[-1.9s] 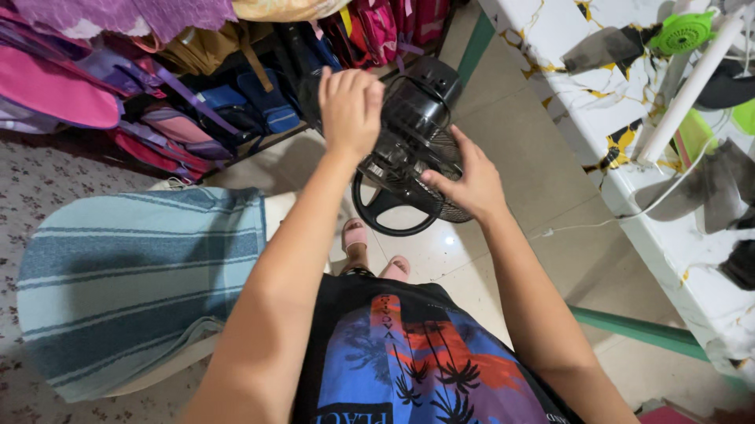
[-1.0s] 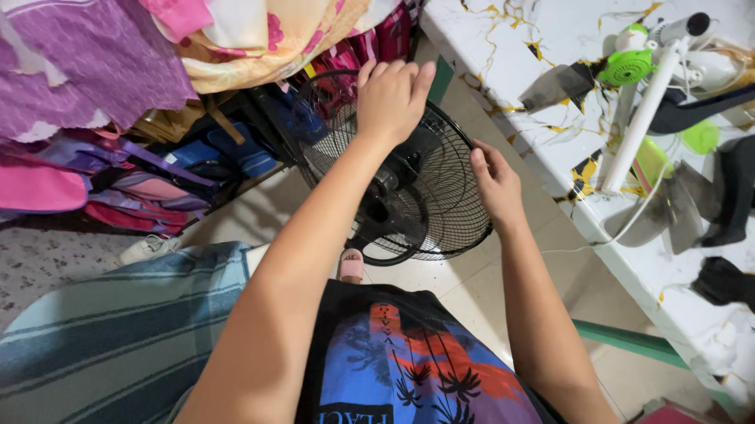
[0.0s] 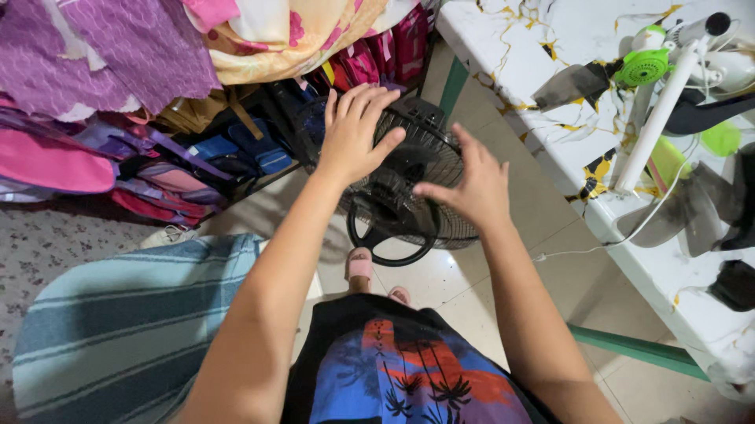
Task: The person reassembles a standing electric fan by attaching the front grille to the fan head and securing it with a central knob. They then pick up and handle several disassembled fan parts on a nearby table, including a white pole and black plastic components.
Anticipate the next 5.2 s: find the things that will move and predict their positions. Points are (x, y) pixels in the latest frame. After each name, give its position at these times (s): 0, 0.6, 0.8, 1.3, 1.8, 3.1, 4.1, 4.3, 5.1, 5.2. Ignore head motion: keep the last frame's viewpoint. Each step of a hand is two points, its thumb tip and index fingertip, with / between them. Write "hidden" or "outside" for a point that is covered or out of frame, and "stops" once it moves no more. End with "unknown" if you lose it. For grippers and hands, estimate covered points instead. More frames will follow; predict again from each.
black standing fan: (395, 177) (409, 146) (405, 132) (427, 67) (443, 19) (436, 32) stops
white pole with motor head: (661, 106) (661, 106) (661, 106) (661, 106) (661, 106) (661, 106) (651, 43) (656, 54) (737, 17) (748, 25)
curved black fan leg: (710, 112) (710, 112) (710, 112) (710, 112) (710, 112) (710, 112) (710, 112) (710, 112) (741, 89) (735, 100)
left hand: (402, 131)/(391, 97) (394, 90)/(392, 85) (399, 66)/(398, 61) outside outside (535, 128)/(562, 111) (612, 131)/(609, 105) (621, 119)/(609, 89) (633, 107)/(630, 85) (641, 108)/(639, 86)
right hand: (419, 189)/(461, 132) (443, 159)/(472, 112) (446, 139)/(479, 93) (445, 93)/(510, 28) (455, 74)/(506, 11) (567, 134)/(558, 121) (614, 149)/(632, 133) (612, 144)/(628, 131) (645, 100)/(668, 95) (650, 96)/(672, 90)

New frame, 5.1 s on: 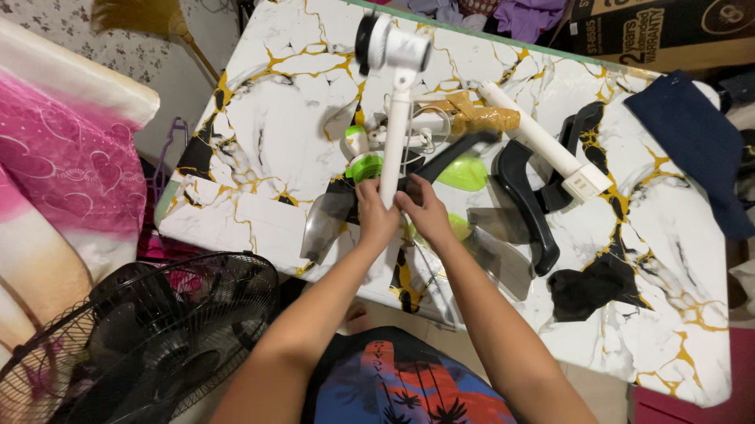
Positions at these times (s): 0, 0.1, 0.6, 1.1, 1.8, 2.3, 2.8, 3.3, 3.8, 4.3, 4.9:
white pole with motor head: (398, 124) (408, 129) (477, 170) (474, 175) (473, 170) (360, 193) (402, 168) (357, 149) stops
curved black fan leg: (448, 155) (451, 169) (438, 199) (423, 157) (388, 171) (296, 160) (365, 161) (330, 137) stops
thick white pole with square end: (545, 144) (545, 144) (545, 144) (545, 144) (545, 144) (545, 144) (545, 144) (545, 144) (579, 99) (566, 87) (460, 190)
black cloth: (587, 290) (587, 290) (587, 290) (587, 290) (587, 290) (587, 290) (587, 290) (587, 290) (587, 290) (567, 240) (477, 213)
left hand: (398, 199)/(382, 187) (403, 201)/(387, 188) (418, 225)/(405, 198) (412, 210)/(402, 169) (349, 222)/(342, 187) (333, 196)/(307, 176) (361, 198)/(355, 175) (488, 182)/(484, 182) (530, 176)/(518, 165) (515, 172)/(508, 166) (440, 234)/(452, 226)
right hand: (400, 195)/(414, 175) (399, 193)/(412, 172) (461, 206)/(468, 187) (454, 210)/(461, 197) (451, 187)/(464, 180) (353, 194)/(369, 177) (390, 177)/(410, 158) (523, 173)/(537, 164) (558, 177)/(570, 184) (543, 255)/(556, 231) (491, 194)/(496, 177)

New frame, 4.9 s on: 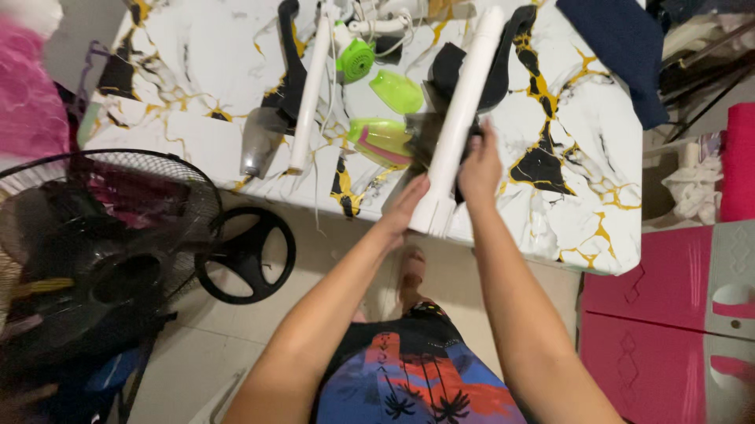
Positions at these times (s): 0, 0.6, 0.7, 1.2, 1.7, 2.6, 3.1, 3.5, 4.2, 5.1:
thick white pole with square end: (460, 118) (456, 124) (473, 138) (435, 135) (421, 116) (416, 116) (445, 116) (424, 110) (427, 119) (426, 130)
black cloth: (472, 147) (438, 177) (454, 154) (469, 139) (437, 205) (453, 202) (466, 197) (452, 188) (448, 196) (461, 197)
left hand: (422, 179)/(433, 171) (446, 208)/(431, 170) (444, 223)/(431, 179) (431, 180)/(414, 153) (399, 132)/(405, 121) (394, 120)/(404, 117) (409, 118)/(426, 106) (400, 123)/(409, 102) (390, 127)/(409, 111) (373, 115)/(422, 122)
right hand: (474, 137)/(480, 120) (434, 166)/(477, 130) (452, 140)/(517, 107) (490, 104)/(501, 94) (436, 166)/(438, 165) (459, 183)/(456, 168) (464, 180)/(463, 170) (449, 199)/(449, 192) (445, 202)/(446, 195) (454, 188)/(456, 179)

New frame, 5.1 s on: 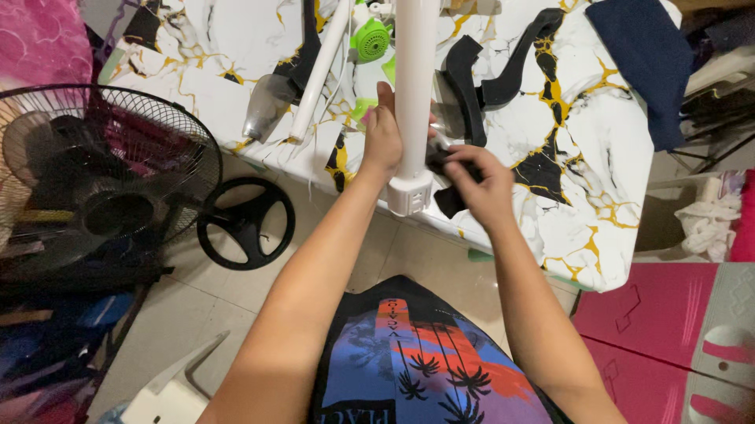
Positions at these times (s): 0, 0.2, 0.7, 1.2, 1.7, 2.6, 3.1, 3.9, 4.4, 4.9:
thick white pole with square end: (414, 94) (423, 95) (426, 102) (383, 81) (405, 85) (349, 92) (459, 106) (533, 157) (509, 140) (509, 140)
black cloth: (451, 177) (448, 184) (450, 193) (444, 160) (452, 164) (485, 149) (481, 190) (535, 177) (519, 151) (429, 186)
curved black fan leg: (465, 90) (465, 90) (465, 90) (465, 90) (465, 90) (465, 90) (465, 90) (561, 25) (571, 34) (423, 105)
left hand: (375, 85)/(425, 100) (388, 87)/(437, 111) (403, 77)/(447, 112) (358, 86)/(393, 86) (367, 92)/(398, 89) (398, 104)/(382, 116) (465, 153)/(450, 143) (491, 149)/(460, 131) (468, 147)/(459, 133) (410, 126)/(421, 133)
right hand: (448, 171)/(451, 161) (436, 175)/(437, 165) (445, 173)/(441, 168) (434, 194)/(430, 179) (422, 186)/(443, 140) (473, 152)/(467, 131) (484, 152)/(477, 161) (517, 182)/(543, 180) (528, 149)/(529, 139) (429, 164)/(422, 159)

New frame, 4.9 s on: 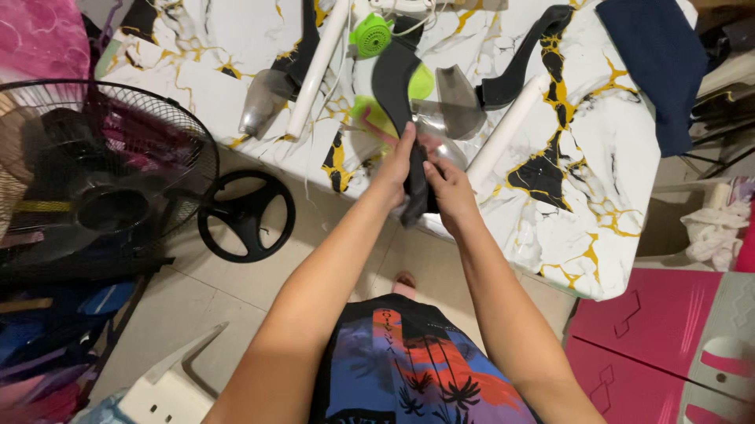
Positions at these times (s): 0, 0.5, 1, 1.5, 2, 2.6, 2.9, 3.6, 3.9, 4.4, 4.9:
black cloth: (427, 188) (375, 145) (425, 201) (433, 172) (410, 219) (463, 94) (481, 121) (486, 108) (447, 155) (443, 152) (553, 176)
curved black fan leg: (401, 118) (336, 116) (334, 110) (363, 99) (377, 98) (436, 155) (423, 160) (426, 158) (438, 139) (462, 100) (566, 135)
left hand: (407, 127)/(419, 134) (334, 111)/(364, 107) (320, 100)/(348, 100) (348, 87)/(379, 95) (390, 107)/(400, 110) (431, 175)/(423, 156) (421, 180)/(406, 158) (422, 175)/(408, 154) (422, 156)/(417, 144) (415, 139)/(416, 139) (530, 165)/(520, 162)
right hand: (427, 166)/(420, 160) (396, 170)/(405, 142) (414, 206)/(414, 184) (425, 195)/(425, 168) (411, 198)/(423, 173) (458, 106)/(463, 76) (453, 136)/(445, 122) (472, 118)/(482, 101) (463, 118)/(456, 119) (431, 139)/(436, 138) (536, 175)/(550, 176)

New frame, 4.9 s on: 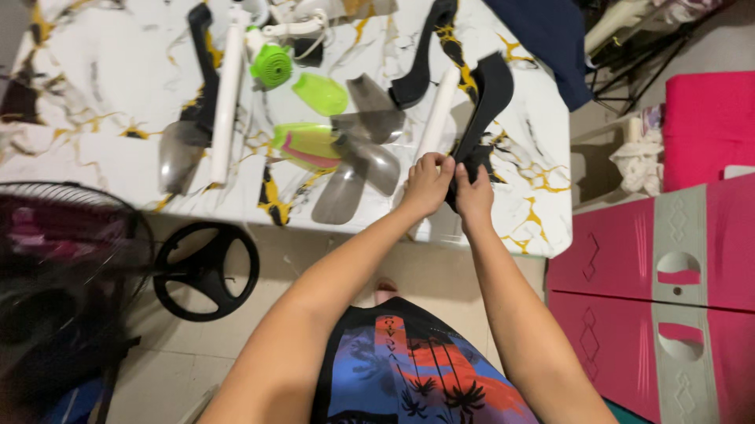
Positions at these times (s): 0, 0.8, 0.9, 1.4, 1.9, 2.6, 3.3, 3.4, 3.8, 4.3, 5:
black cloth: (474, 165) (465, 126) (461, 127) (469, 134) (399, 166) (397, 157) (361, 193) (367, 187) (402, 132) (426, 117) (434, 118)
curved black fan leg: (422, 57) (457, 35) (458, 35) (476, 60) (362, 94) (370, 130) (315, 138) (315, 144) (392, 169) (392, 178) (369, 197)
left hand: (448, 162)/(441, 160) (425, 111)/(418, 70) (429, 108)/(416, 69) (454, 137)/(434, 105) (372, 133)/(371, 136) (371, 169)/(377, 163) (313, 160)/(341, 156) (322, 160)/(354, 159) (377, 200)/(374, 217) (387, 175)/(397, 192) (383, 195)/(366, 178)
right hand: (458, 168)/(473, 165) (454, 134)/(470, 117) (454, 134)/(469, 115) (483, 105)/(466, 103) (396, 148)/(389, 143) (382, 150)/(386, 130) (346, 212)/(358, 174) (353, 210)/(366, 171) (386, 134)/(403, 125) (423, 112)/(422, 122) (422, 113)/(423, 120)

